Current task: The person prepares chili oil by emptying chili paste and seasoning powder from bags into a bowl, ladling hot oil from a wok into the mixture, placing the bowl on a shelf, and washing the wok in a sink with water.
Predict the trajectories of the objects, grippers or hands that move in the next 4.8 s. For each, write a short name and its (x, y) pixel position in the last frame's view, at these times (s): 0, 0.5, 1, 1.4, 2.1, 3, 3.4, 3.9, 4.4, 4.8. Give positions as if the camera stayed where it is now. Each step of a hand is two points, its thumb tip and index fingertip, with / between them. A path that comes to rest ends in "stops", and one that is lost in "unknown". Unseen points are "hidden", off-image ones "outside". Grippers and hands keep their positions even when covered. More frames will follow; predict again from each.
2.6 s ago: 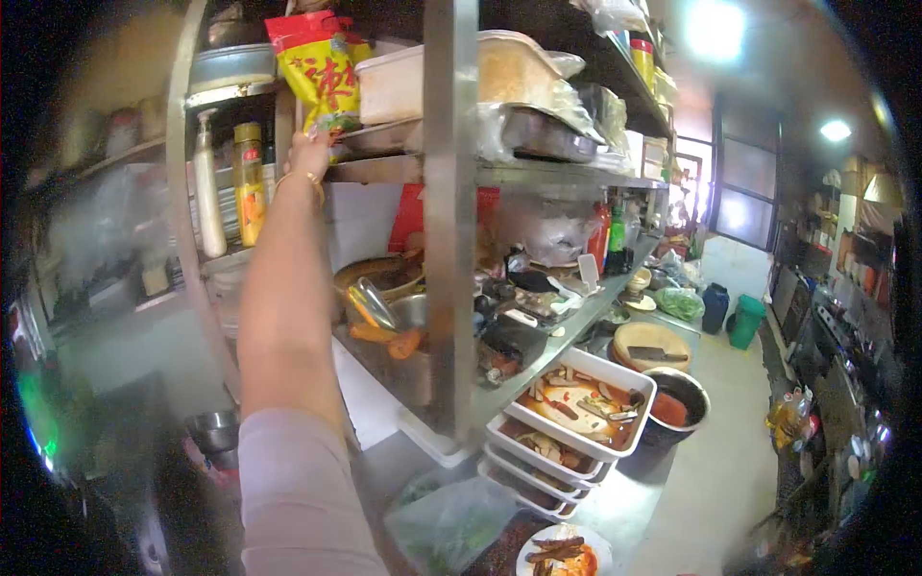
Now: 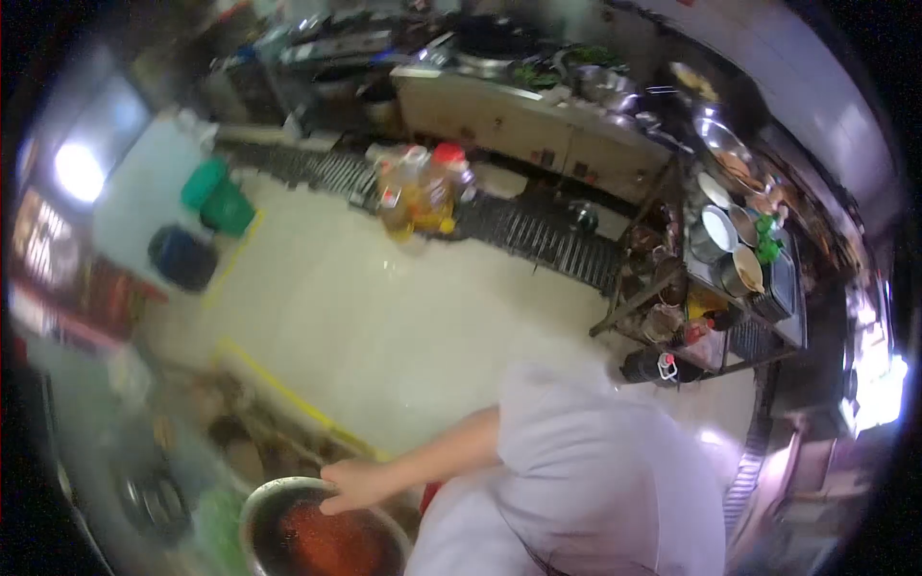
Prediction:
steel bowl of chili mixture: hidden (377, 127) (465, 30) (486, 25) (529, 25) (525, 59) (523, 53) (537, 30) (552, 31) (544, 27)

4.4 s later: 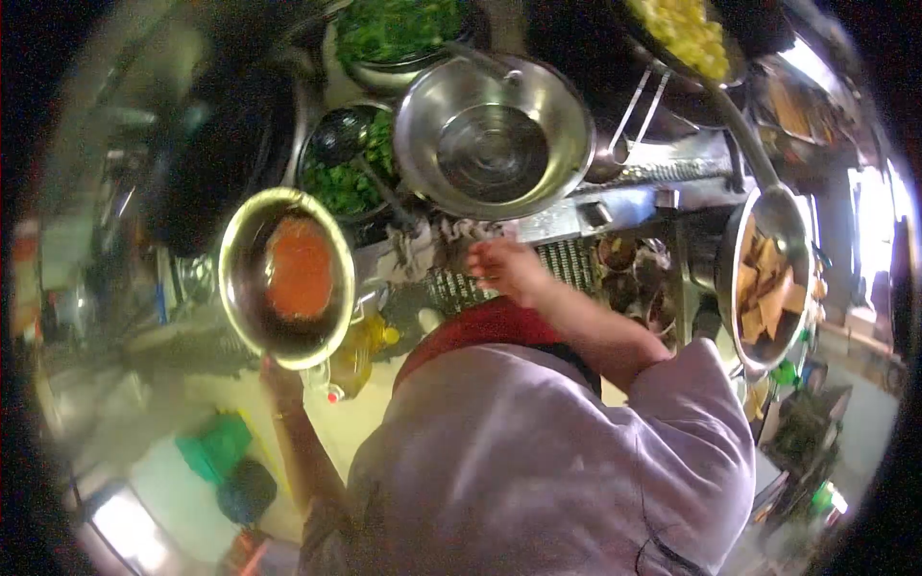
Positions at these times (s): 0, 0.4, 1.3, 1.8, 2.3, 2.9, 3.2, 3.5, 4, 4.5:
long steel ladle with wooden handle: (605, 160) (605, 160) (577, 176) (562, 184) (605, 229) (678, 273) (468, 88) (279, 121) (260, 146) (249, 174)
left hand: (268, 356)/(274, 338) (267, 353)/(272, 339) (265, 359)/(263, 358) (267, 354)/(267, 355) (267, 354)/(269, 347) (270, 358)/(268, 351) (267, 362)/(267, 358) (282, 375)/(279, 364) (296, 370)/(293, 370) (297, 399)/(304, 369)
right hand: (488, 241)/(479, 242) (430, 205)/(428, 190) (438, 197)/(439, 189) (492, 246)/(487, 231) (571, 298)/(559, 290) (617, 456)/(608, 420) (461, 393)/(460, 353) (296, 215)/(304, 202) (266, 202)/(276, 193) (246, 201)/(253, 208)

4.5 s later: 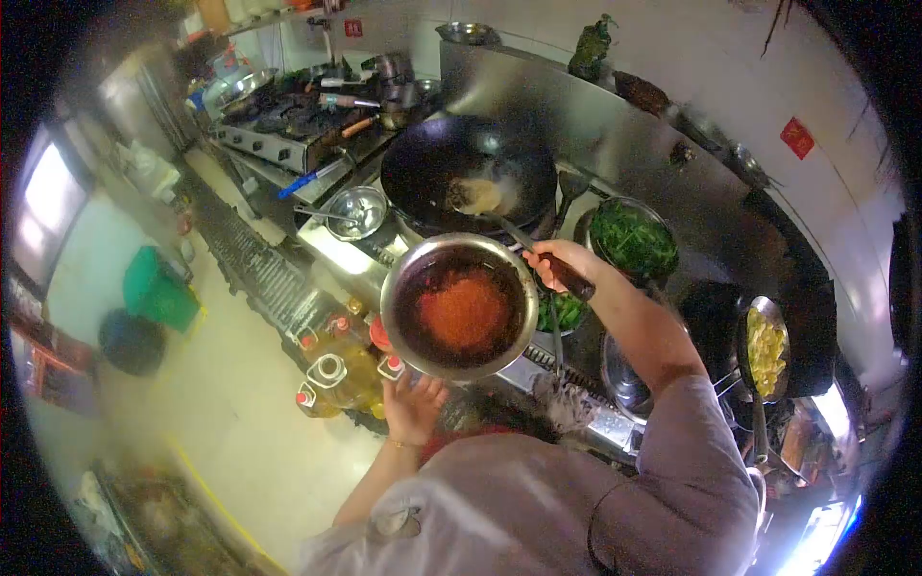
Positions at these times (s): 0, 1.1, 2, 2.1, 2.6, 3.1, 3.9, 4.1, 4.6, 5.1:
long steel ladle with wooden handle: (511, 229) (534, 285) (540, 352) (543, 344) (564, 266) (542, 208) (548, 227) (573, 253) (575, 342) (574, 328)
left hand: (384, 377)/(414, 367) (457, 362)/(450, 363) (235, 520)/(251, 515) (234, 524)/(251, 520) (270, 528)/(286, 521) outside outside outside (314, 556)/(330, 560) (313, 551)/(329, 552)
right hand: (533, 250)/(528, 256) (600, 317)/(578, 325) (578, 439)/(581, 427) (586, 438)/(591, 421) (598, 315)/(595, 318) (554, 243)/(558, 248) (586, 245)/(580, 255) (622, 279)/(603, 284) (629, 396)/(617, 385) (620, 413)/(616, 385)

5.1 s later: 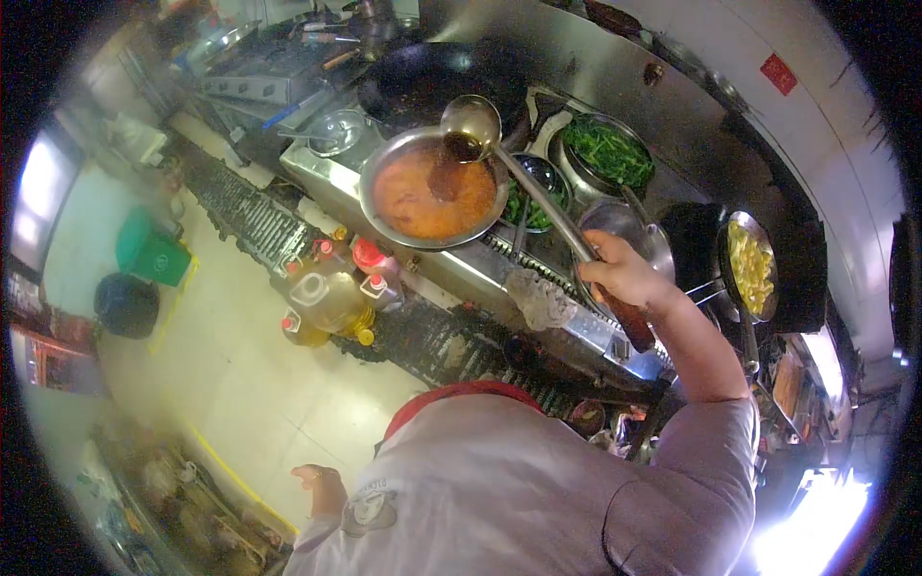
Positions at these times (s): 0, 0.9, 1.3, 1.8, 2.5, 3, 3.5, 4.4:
long steel ladle with wooden handle: (526, 181) (507, 93) (488, 106) (493, 109) (509, 168) (525, 191) (521, 150) (499, 111)
left hand: (290, 470)/(308, 474) (330, 499)/(348, 499) (343, 523)/(359, 522) (331, 517)/(345, 518) (297, 447)/(308, 451) (295, 352)/(297, 345) (341, 254)/(365, 239) (344, 496)/(356, 492)
right hand: (582, 270)/(578, 247) (520, 127)/(523, 131) (495, 126)/(500, 133) (513, 114)/(514, 120) (578, 205)/(556, 205) (580, 277)/(573, 244) (587, 234)/(581, 203) (510, 125)/(512, 134)

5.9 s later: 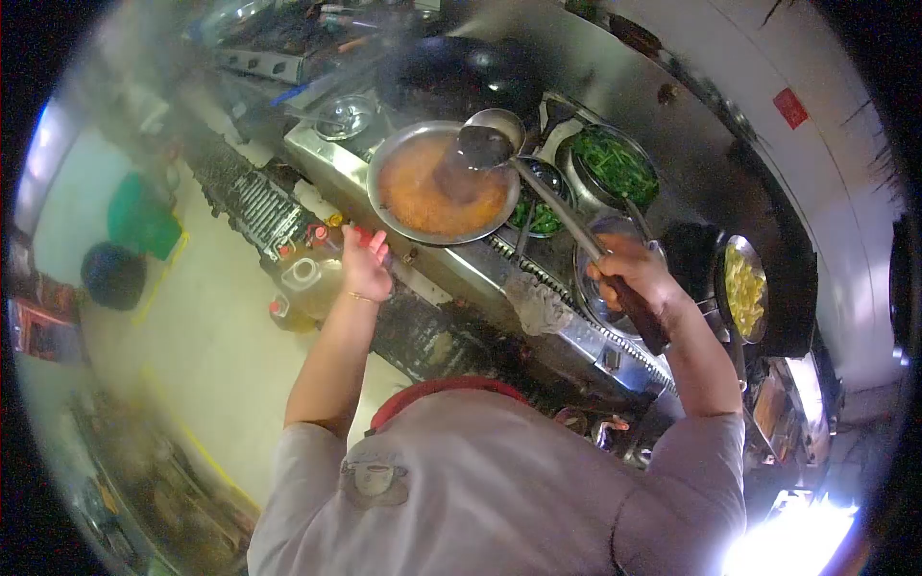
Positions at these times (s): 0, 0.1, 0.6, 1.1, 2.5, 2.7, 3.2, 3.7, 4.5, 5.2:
long steel ladle with wooden handle: (545, 194) (547, 193) (528, 190) (544, 99) (516, 102) (525, 117) (538, 187) (544, 183) (544, 100) (496, 108)
left hand: (344, 229)/(370, 226) (347, 227)/(374, 227) (350, 226)/(373, 222) (354, 234)/(379, 227) (357, 241)/(386, 232) (357, 240)/(389, 230) (356, 240)/(389, 226) (357, 228)/(394, 230) (358, 223)/(399, 221) (360, 225)/(389, 226)
right hand: (601, 263)/(594, 240) (600, 274)/(596, 246) (601, 288)/(596, 246) (558, 142)/(556, 135) (556, 123)/(551, 134) (582, 146)/(572, 151) (602, 250)/(590, 236) (588, 306)/(592, 265) (556, 151)/(555, 138) (516, 126)/(515, 133)

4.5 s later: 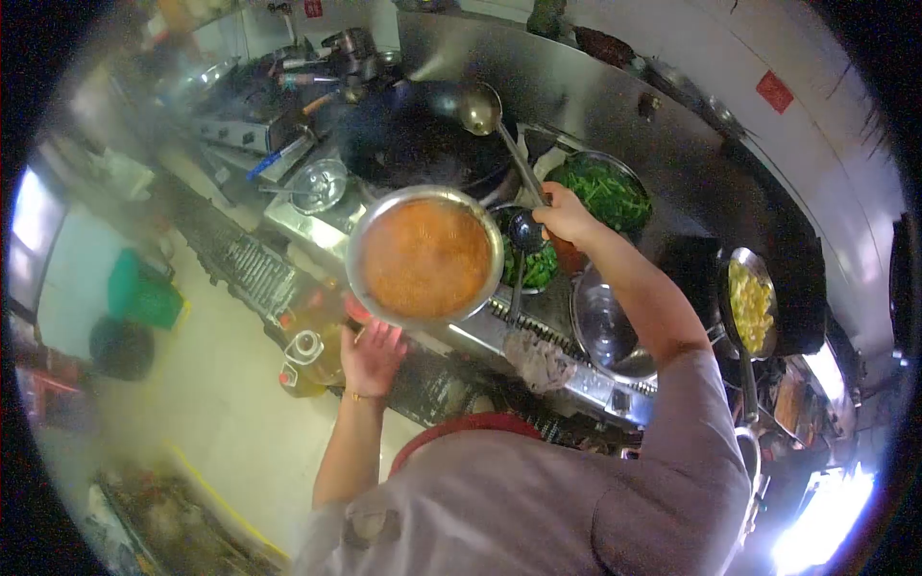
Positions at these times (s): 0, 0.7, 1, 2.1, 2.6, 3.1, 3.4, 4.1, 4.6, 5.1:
long steel ladle with wooden handle: (516, 156) (466, 169) (460, 176) (510, 262) (506, 250) (487, 211) (503, 140) (464, 168) (460, 170) (497, 215)
right hand: (535, 214)/(534, 196) (491, 185)/(491, 193) (491, 185)/(487, 196) (580, 340)/(575, 307) (576, 362)/(574, 315) (586, 280)/(558, 259) (529, 191)/(523, 179) (494, 184)/(494, 191) (502, 183)/(498, 197) (575, 252)/(552, 242)

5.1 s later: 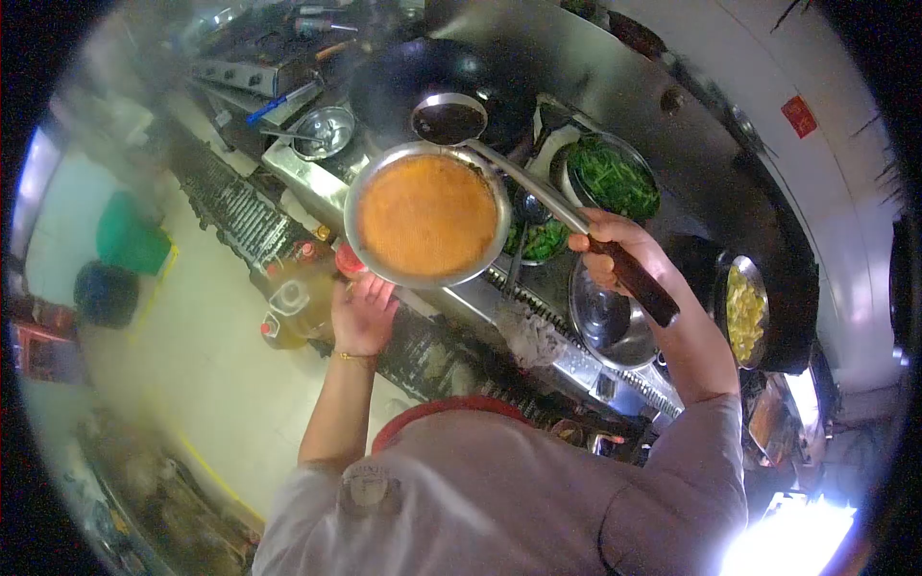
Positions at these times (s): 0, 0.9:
long steel ladle with wooden handle: (519, 177) (527, 214)
right hand: (595, 227)/(571, 214) (586, 335)/(585, 290)

